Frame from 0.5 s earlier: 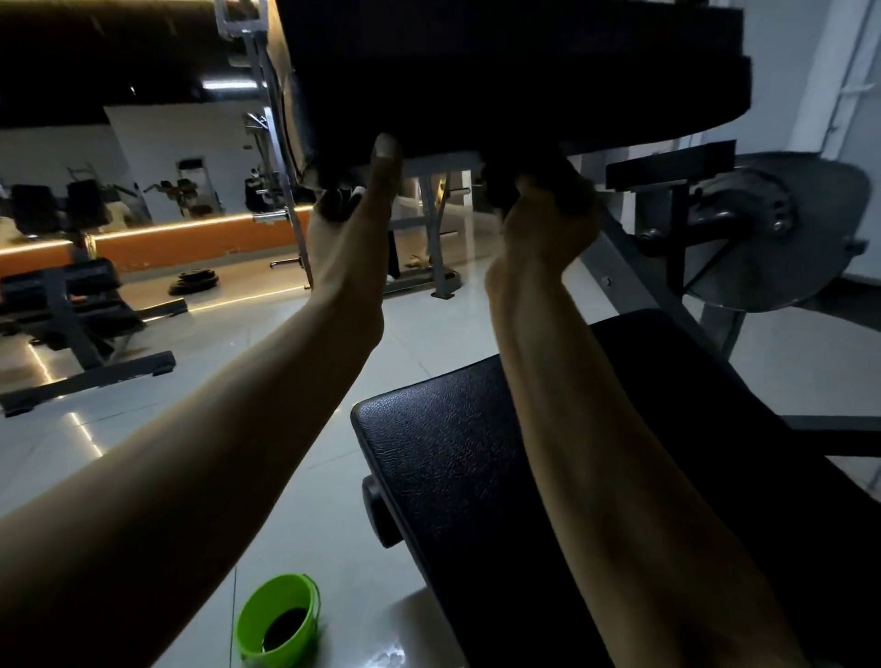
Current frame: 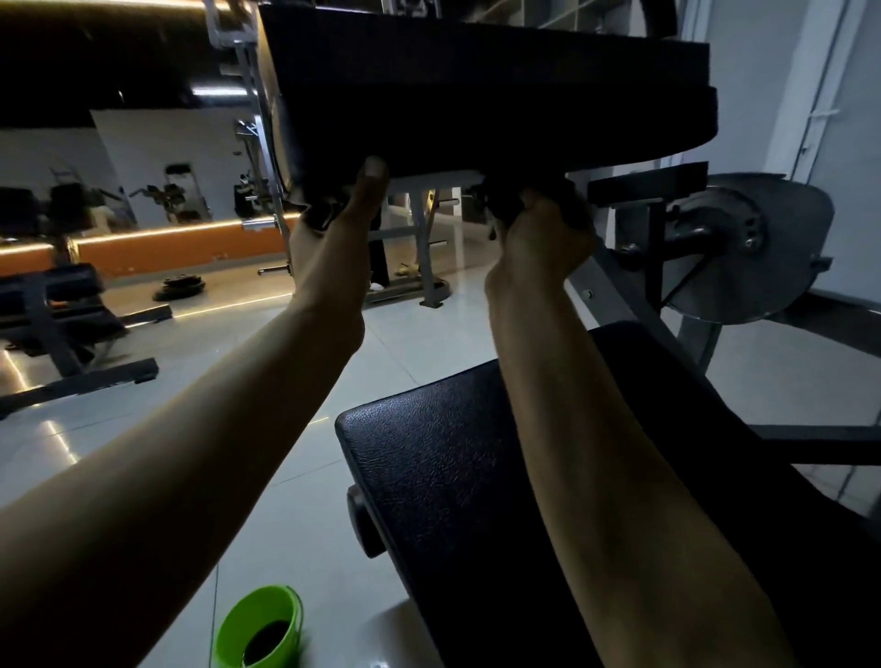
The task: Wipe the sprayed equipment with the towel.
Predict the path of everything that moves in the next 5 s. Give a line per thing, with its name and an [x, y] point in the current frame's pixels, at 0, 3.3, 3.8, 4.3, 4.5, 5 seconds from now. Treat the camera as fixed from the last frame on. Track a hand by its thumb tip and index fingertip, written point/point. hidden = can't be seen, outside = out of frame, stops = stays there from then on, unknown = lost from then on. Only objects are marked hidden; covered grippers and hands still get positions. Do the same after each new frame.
dark towel: [530, 197] hidden hidden [537, 186] [610, 186] [600, 186]

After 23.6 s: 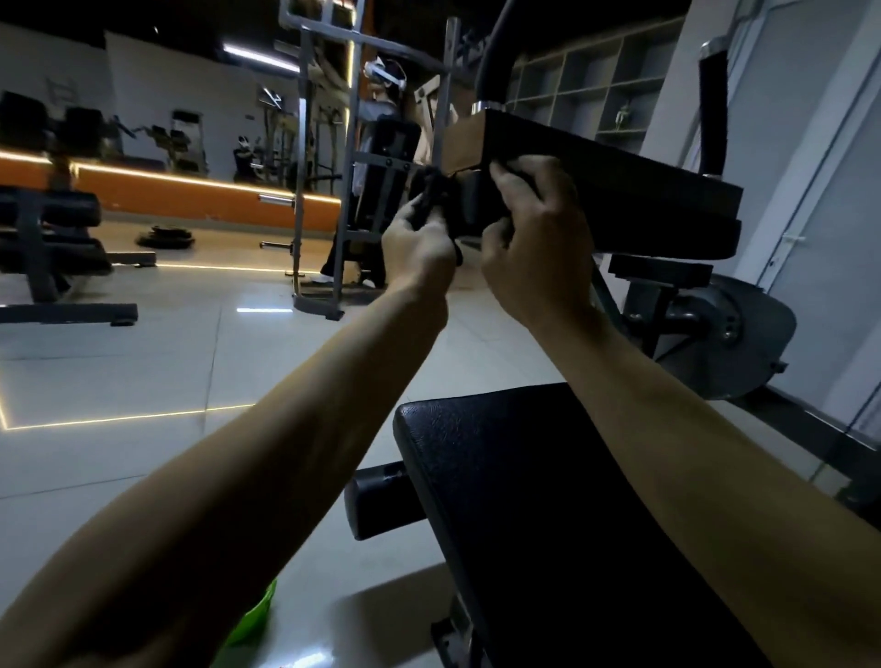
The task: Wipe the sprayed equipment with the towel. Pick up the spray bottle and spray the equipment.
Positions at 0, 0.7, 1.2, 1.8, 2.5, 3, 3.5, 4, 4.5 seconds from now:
dark towel: [436, 197] [320, 336] [201, 620] outside [66, 81] outside outside outside outside
clear spray bottle with red and white trigger: hidden outside outside outside [140, 25] outside outside outside outside
left hand: [436, 209]/[437, 194] [317, 311]/[338, 345] [225, 599]/[217, 613] outside [98, 60]/[121, 93] outside outside outside outside
right hand: [503, 214]/[499, 162] [369, 313]/[350, 293] outside/[264, 667] outside outside unknown

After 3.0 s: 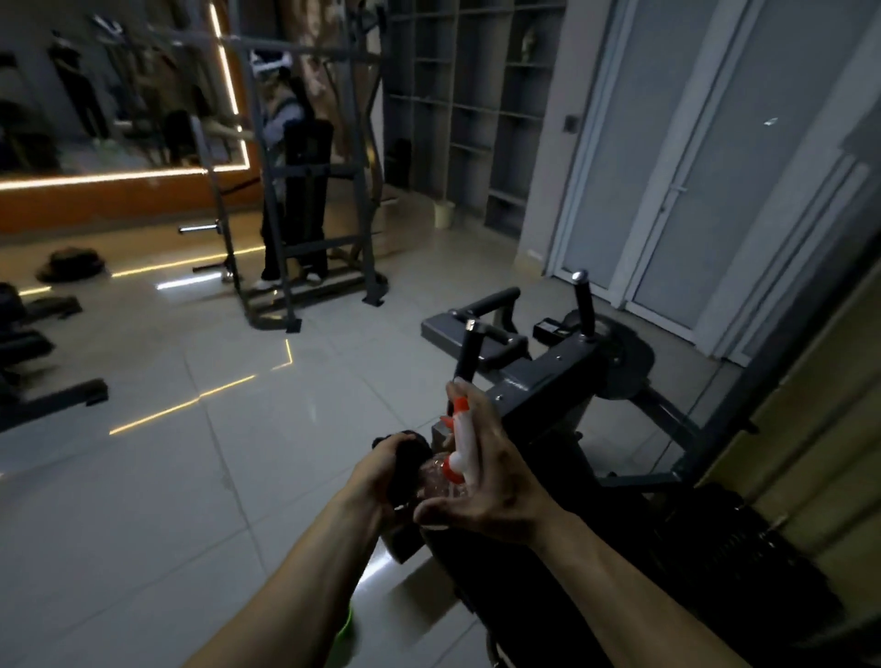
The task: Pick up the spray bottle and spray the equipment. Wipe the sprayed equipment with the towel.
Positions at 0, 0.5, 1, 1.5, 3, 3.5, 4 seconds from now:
dark towel: [405, 463] [433, 437] [400, 432] [477, 360] [527, 363] [502, 367] [479, 370]
clear spray bottle with red and white trigger: [410, 506] [526, 482] [498, 522] [537, 416] [534, 346] stops
left hand: [427, 444]/[422, 449] [457, 414]/[454, 423] [411, 406]/[401, 418] [489, 342]/[485, 348] [472, 320]/[495, 345] unknown

